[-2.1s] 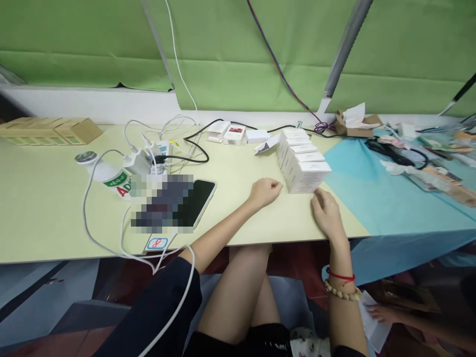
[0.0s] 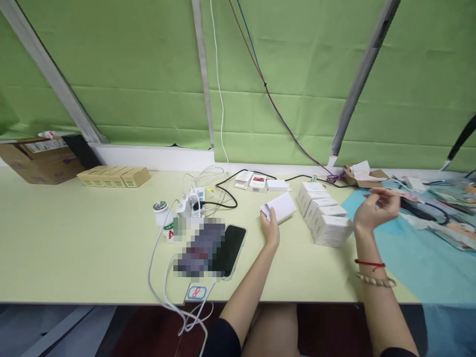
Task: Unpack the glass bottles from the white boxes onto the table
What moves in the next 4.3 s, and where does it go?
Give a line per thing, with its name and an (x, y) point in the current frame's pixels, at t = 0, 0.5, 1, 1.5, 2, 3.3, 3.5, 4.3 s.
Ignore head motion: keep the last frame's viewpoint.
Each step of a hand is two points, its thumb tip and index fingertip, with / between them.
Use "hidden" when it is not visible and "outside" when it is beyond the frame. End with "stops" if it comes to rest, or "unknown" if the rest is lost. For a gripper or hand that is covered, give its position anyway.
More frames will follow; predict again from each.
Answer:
white cardboard inner sleeve: (280, 208) (263, 206) (265, 202) (270, 195) (274, 194) (271, 194) (271, 195) (267, 192)
left hand: (271, 208)/(270, 208) (263, 206)/(259, 203) (254, 196)/(263, 193) (275, 198)/(262, 190) (273, 196)/(266, 191) (269, 194)/(271, 190) unknown
right hand: (373, 196)/(371, 191) (268, 204)/(265, 197) (267, 210)/(268, 195) (278, 202)/(275, 194) (276, 202)/(279, 189) (277, 203)/(276, 192) (277, 202)/(277, 192) (270, 209)/(270, 195)

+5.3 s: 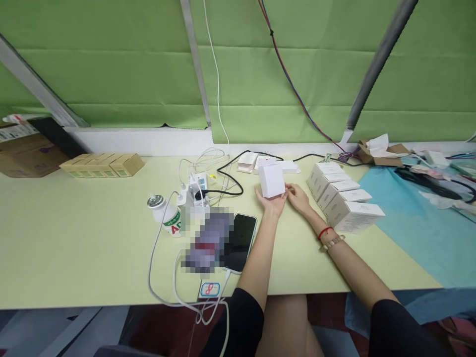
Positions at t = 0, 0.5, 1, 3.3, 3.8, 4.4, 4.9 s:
white cardboard inner sleeve: (272, 180) (268, 182) (270, 183) (264, 184) (259, 182) (265, 173) (302, 151)
white printed box with red label: (264, 162) (264, 162) (264, 162) hidden (276, 177) stops
plain flat white box: (289, 167) (284, 165) (285, 167) (308, 166) stops
left hand: (256, 186)/(273, 180) (262, 190)/(273, 181) (264, 190)/(274, 182) (268, 187)/(275, 179) (263, 184)/(269, 177) (254, 185)/(263, 179) (284, 191)/(274, 181)
right hand: (286, 189)/(284, 186) (285, 174)/(295, 166) (288, 169)/(292, 165) unknown

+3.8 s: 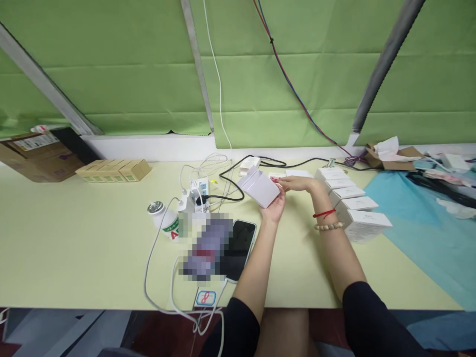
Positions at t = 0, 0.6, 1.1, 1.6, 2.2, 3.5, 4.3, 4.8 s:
white cardboard inner sleeve: (260, 187) (265, 179) (302, 157) (303, 154) (295, 161) (291, 156) (284, 161) (280, 168)
white printed box with red label: (277, 182) (275, 182) (274, 182) (275, 182) (273, 185) (271, 181) (265, 182) (272, 182)
left hand: (263, 190)/(269, 183) (255, 191)/(263, 184) (285, 197)/(275, 187) (288, 202)/(284, 185) (277, 196)/(261, 182) (256, 190)/(272, 185) (250, 190)/(259, 183) (272, 186)/(265, 184)
right hand: (275, 184)/(271, 186) (257, 189)/(264, 155) (292, 152)/(311, 134) (294, 148)/(316, 126) (283, 161)/(295, 135) (298, 135)/(297, 135) (283, 146)/(295, 140) (279, 155)/(289, 152)

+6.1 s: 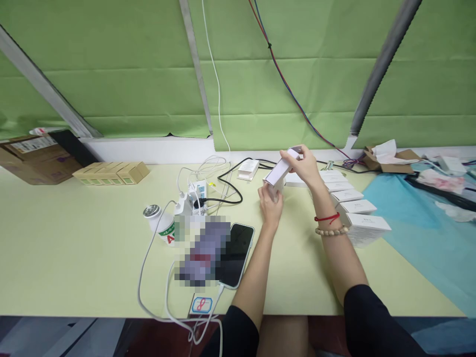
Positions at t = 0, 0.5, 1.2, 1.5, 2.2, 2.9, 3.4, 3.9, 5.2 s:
white cardboard inner sleeve: (281, 170) (284, 174) (273, 184) hidden hidden hidden hidden hidden hidden
white printed box with red label: (273, 188) (278, 191) (281, 198) (277, 198) (283, 198) (272, 199) (281, 200) (286, 205) (291, 203)
left hand: (278, 193)/(271, 183) (284, 194)/(271, 187) (262, 188)/(257, 183) (254, 190)/(258, 190) (265, 186)/(267, 189) (268, 183)/(278, 189) (269, 191)/(262, 183) (276, 190)/(279, 198) (286, 188)/(282, 202)
right hand: (281, 152)/(290, 153) (277, 163)/(287, 157) (280, 181)/(279, 171) (277, 189)/(272, 179) (279, 187)/(276, 181) (315, 150)/(322, 121) outside (351, 177)/(347, 165) (347, 188)/(348, 182)

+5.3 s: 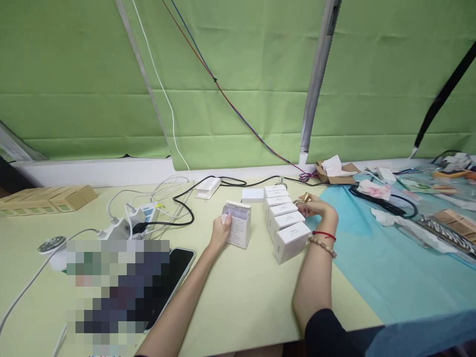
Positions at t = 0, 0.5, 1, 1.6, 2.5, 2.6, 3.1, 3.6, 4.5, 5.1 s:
white printed box with red label: (237, 225) (231, 219) (235, 223) (236, 223) (243, 226) stops
glass bottle with gold cap: (303, 204) (312, 183) (232, 200) (231, 202) (239, 211) (240, 211) (239, 214) (242, 216) (245, 216) hidden
left hand: (232, 212)/(229, 225) (227, 212)/(225, 210) (233, 218)/(223, 205) (235, 218)/(221, 205) (240, 221)/(235, 206) (240, 221)/(236, 207) (240, 219)/(238, 208) stops
right hand: (297, 206)/(299, 200) (306, 185)/(309, 172) (235, 206)/(229, 196) (235, 207)/(229, 199) (240, 214)/(237, 206) (239, 214)/(239, 208) (236, 209)/(238, 214) (238, 206)/(242, 211) (242, 214)/(245, 208) (240, 215)/(241, 218)

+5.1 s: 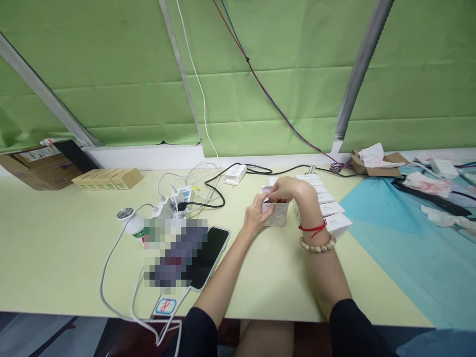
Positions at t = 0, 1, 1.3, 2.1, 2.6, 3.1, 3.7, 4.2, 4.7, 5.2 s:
left hand: (272, 205)/(269, 194) (268, 200)/(264, 192) (268, 200)/(266, 190) (262, 199)/(266, 197) (264, 199)/(267, 201) (266, 198)/(264, 197) (265, 198)/(267, 201) (266, 199)/(265, 200) (269, 202)/(267, 203) (267, 204)/(265, 205)
right hand: (273, 199)/(273, 202) (281, 198)/(279, 202) (283, 194)/(287, 199) (280, 197)/(283, 202) (280, 196)/(277, 197) (276, 201)/(274, 202) (273, 197)/(267, 190) (272, 200)/(268, 193) (273, 201)/(269, 195) (271, 204)/(268, 197)

